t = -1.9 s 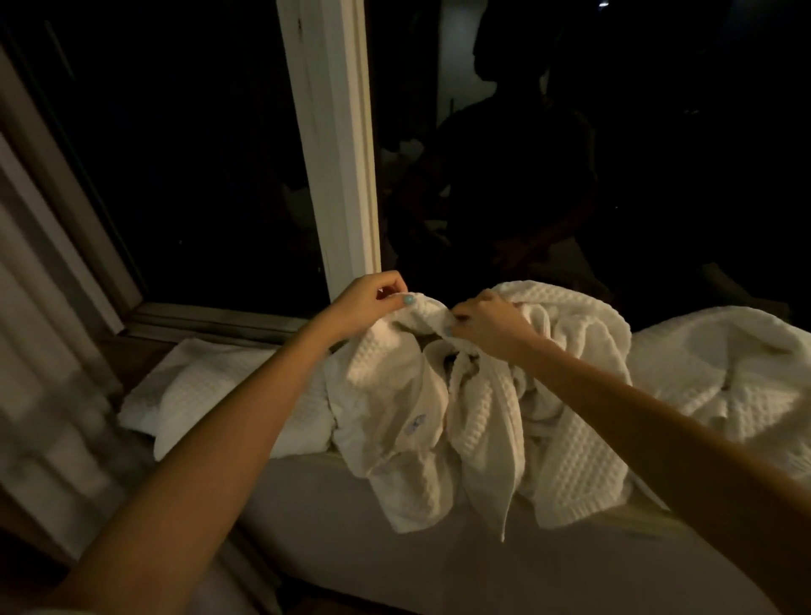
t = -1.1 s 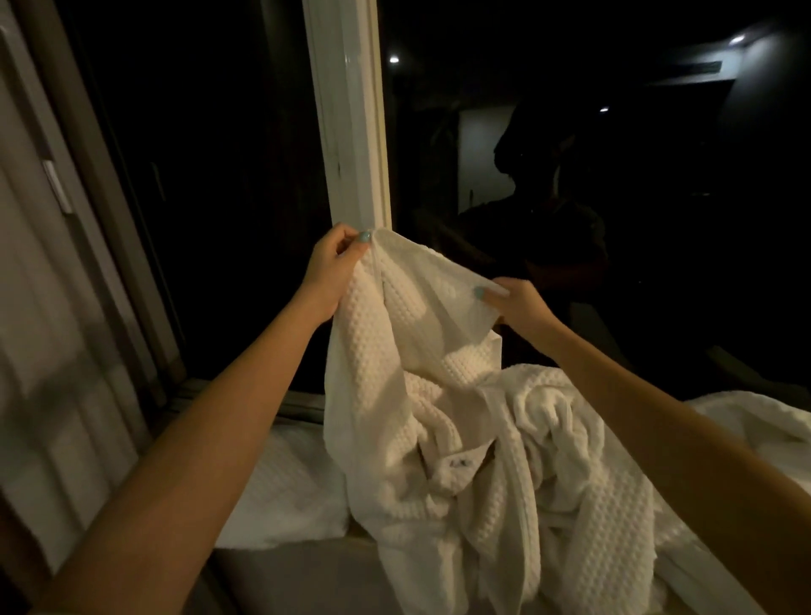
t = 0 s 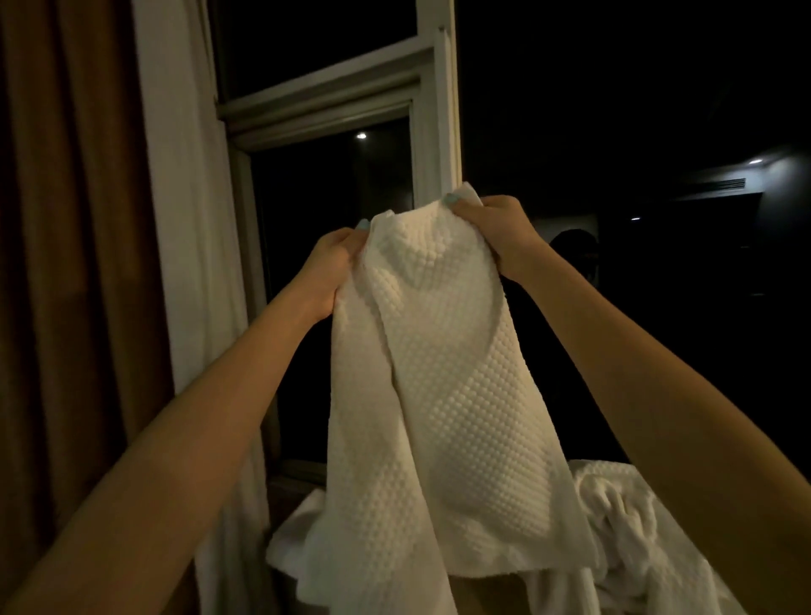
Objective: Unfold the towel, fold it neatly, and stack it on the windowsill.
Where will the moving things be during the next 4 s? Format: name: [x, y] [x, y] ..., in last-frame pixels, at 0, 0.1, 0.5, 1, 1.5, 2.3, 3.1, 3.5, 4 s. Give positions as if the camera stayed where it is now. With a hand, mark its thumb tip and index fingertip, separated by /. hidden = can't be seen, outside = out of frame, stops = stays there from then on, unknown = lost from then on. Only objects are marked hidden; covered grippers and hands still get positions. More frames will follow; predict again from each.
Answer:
white waffle-textured towel: [437, 425] [412, 454] outside outside outside outside outside outside outside
left hand: [376, 225]/[378, 246] [354, 251]/[357, 269] [337, 420]/[348, 426] [364, 435]/[371, 438] [308, 445]/[317, 439] outside/[446, 608] [469, 599]/[455, 580] outside [372, 492]/[369, 499]
right hand: [445, 201]/[447, 219] [407, 226]/[413, 242] [330, 374]/[342, 413] [412, 523]/[415, 550] [501, 571]/[505, 563] [487, 501]/[495, 538] [514, 476]/[503, 495] [515, 476]/[513, 497] [500, 482]/[505, 515]

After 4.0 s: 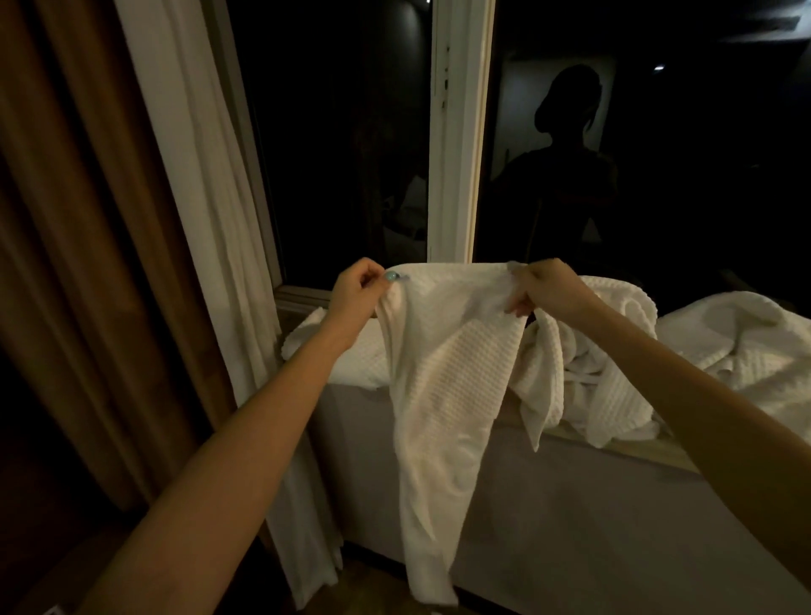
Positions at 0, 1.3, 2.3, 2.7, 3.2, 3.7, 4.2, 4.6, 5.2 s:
white waffle-textured towel: [446, 393] [433, 403] [443, 426] [469, 411] [491, 409] [485, 432] [463, 436] [410, 442] [387, 472]
left hand: [390, 277]/[388, 282] [405, 278]/[397, 262] [412, 359]/[398, 356] [421, 401]/[411, 414] [428, 429]/[424, 425] [408, 454]/[388, 455] [362, 422]/[359, 430] [327, 363]/[332, 369] [340, 340]/[339, 348]
right hand: [509, 269]/[509, 297] [413, 302]/[421, 301] [426, 299]/[425, 302] [444, 267]/[441, 269] [478, 261]/[476, 265] [515, 288]/[512, 293] [527, 331]/[527, 330] [511, 409]/[507, 398] [463, 469]/[448, 467]

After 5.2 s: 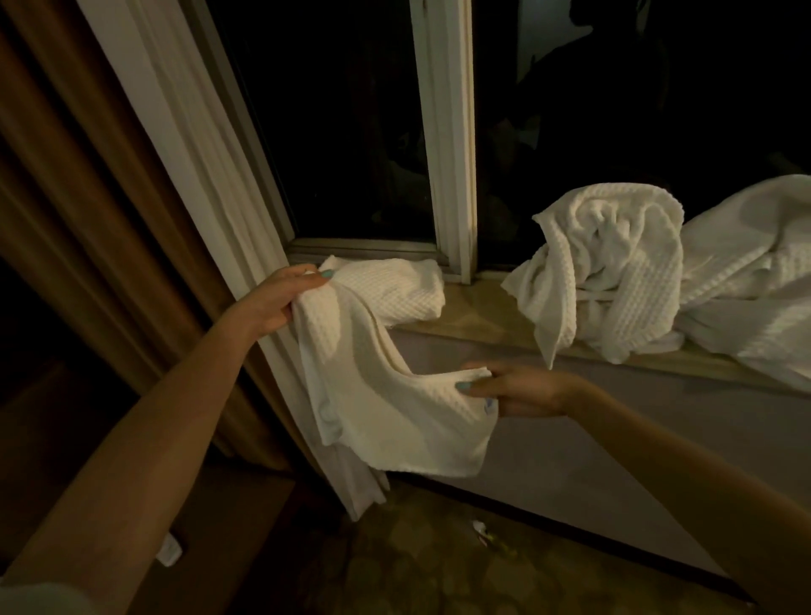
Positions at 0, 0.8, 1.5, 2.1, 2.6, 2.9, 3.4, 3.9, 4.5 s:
white waffle-textured towel: [387, 396] [365, 405] [376, 443] [389, 423] [357, 407] [339, 400] [366, 421] [390, 434] [381, 427]
left hand: [333, 279]/[328, 285] [325, 296]/[289, 296] [324, 355]/[312, 354] [365, 343]/[359, 345] [333, 335]/[342, 326] [306, 347]/[316, 336] [345, 357]/[349, 335] [370, 355]/[373, 344] [349, 342]/[345, 344]
right hand: [458, 389]/[445, 388] [412, 393]/[409, 393] [397, 382]/[391, 385] [424, 363]/[420, 359] [392, 368]/[382, 368] [373, 358]/[365, 354] [374, 364]/[366, 358] [407, 373]/[395, 359] [400, 377]/[389, 364]

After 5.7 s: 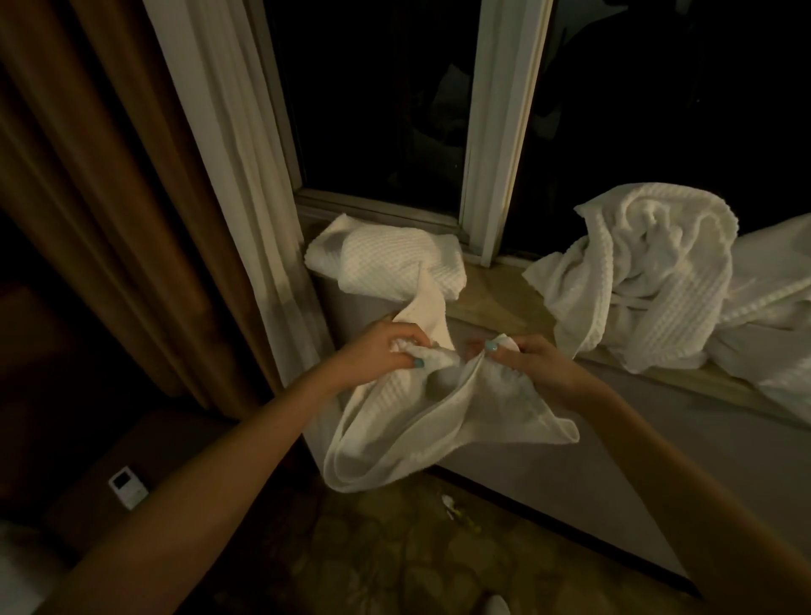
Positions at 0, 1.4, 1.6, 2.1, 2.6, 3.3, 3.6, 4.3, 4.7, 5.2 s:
white waffle-textured towel: [431, 403] [440, 467] [450, 435] [442, 432] [430, 429] [454, 419] [449, 424] [448, 412] [456, 423] [462, 418]
left hand: [420, 362]/[432, 344] [447, 381]/[451, 379] [426, 373]/[424, 370] [399, 360]/[422, 343] [386, 380]/[405, 364] [412, 365]/[388, 361] [425, 351]/[427, 344] [433, 337]/[446, 315] [448, 340]/[454, 328] [443, 328]/[444, 329]
right hand: [488, 348]/[470, 357] [451, 412]/[435, 393] [489, 389]/[472, 385] [476, 356]/[462, 366] [449, 344]/[448, 356] [473, 348]/[459, 351] [455, 345]/[452, 352] [467, 347]/[457, 346] [463, 337]/[468, 346] [481, 343]/[485, 345]

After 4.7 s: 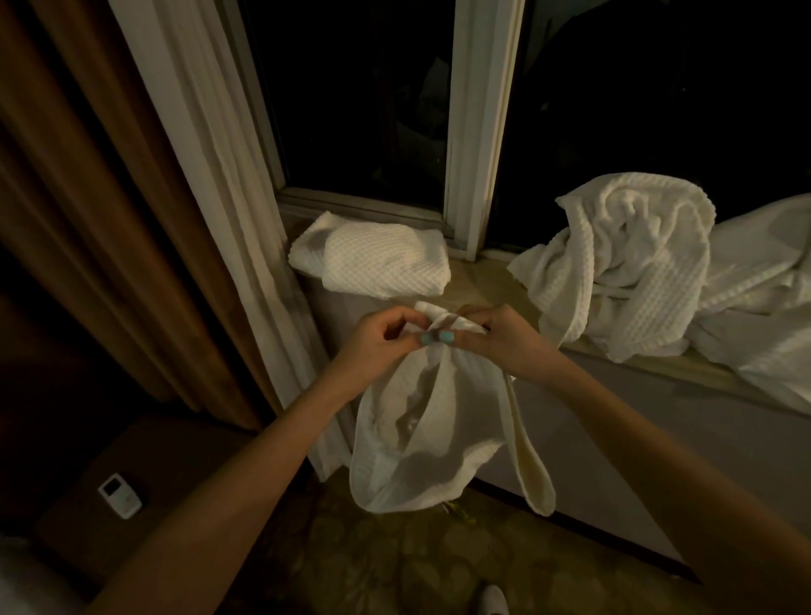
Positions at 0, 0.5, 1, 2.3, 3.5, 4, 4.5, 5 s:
white waffle-textured towel: [437, 418] [443, 413] [450, 426] [449, 430] [405, 344] [409, 338] [418, 348] [428, 296]
left hand: [427, 335]/[433, 324] [423, 324]/[424, 324] [433, 324]/[445, 314] [461, 340]/[457, 315] [367, 208]/[374, 199] [342, 201]/[353, 197] [341, 213]/[350, 204] [318, 227]/[323, 220]
right hand: [441, 332]/[449, 341] [459, 337]/[464, 339] [472, 344]/[467, 342] [462, 324]/[464, 321] [507, 334]/[502, 327] [507, 331]/[507, 304] [518, 327]/[527, 311] [502, 231]/[508, 232]

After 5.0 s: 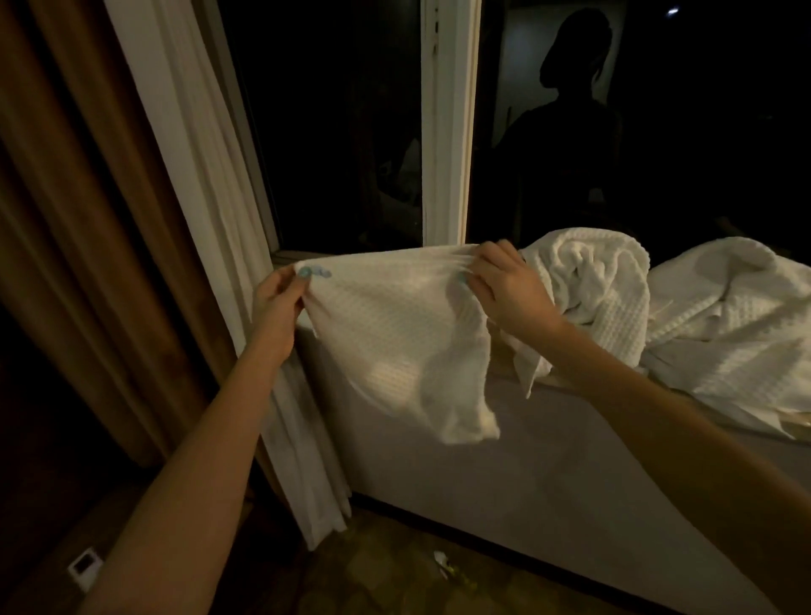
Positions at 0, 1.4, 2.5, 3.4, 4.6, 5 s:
white waffle-textured towel: [408, 332] [434, 393] [480, 383] [483, 415] [480, 432] [490, 432]
left hand: [311, 277]/[316, 272] [414, 373]/[399, 343] [405, 449]/[412, 427] [397, 410]/[401, 412] [387, 436]/[380, 440] [393, 440]/[388, 433]
right hand: [465, 274]/[471, 275] [433, 291]/[442, 297] [500, 294]/[506, 305] [550, 318]/[553, 329] [548, 341]/[557, 358] [575, 346]/[576, 360]

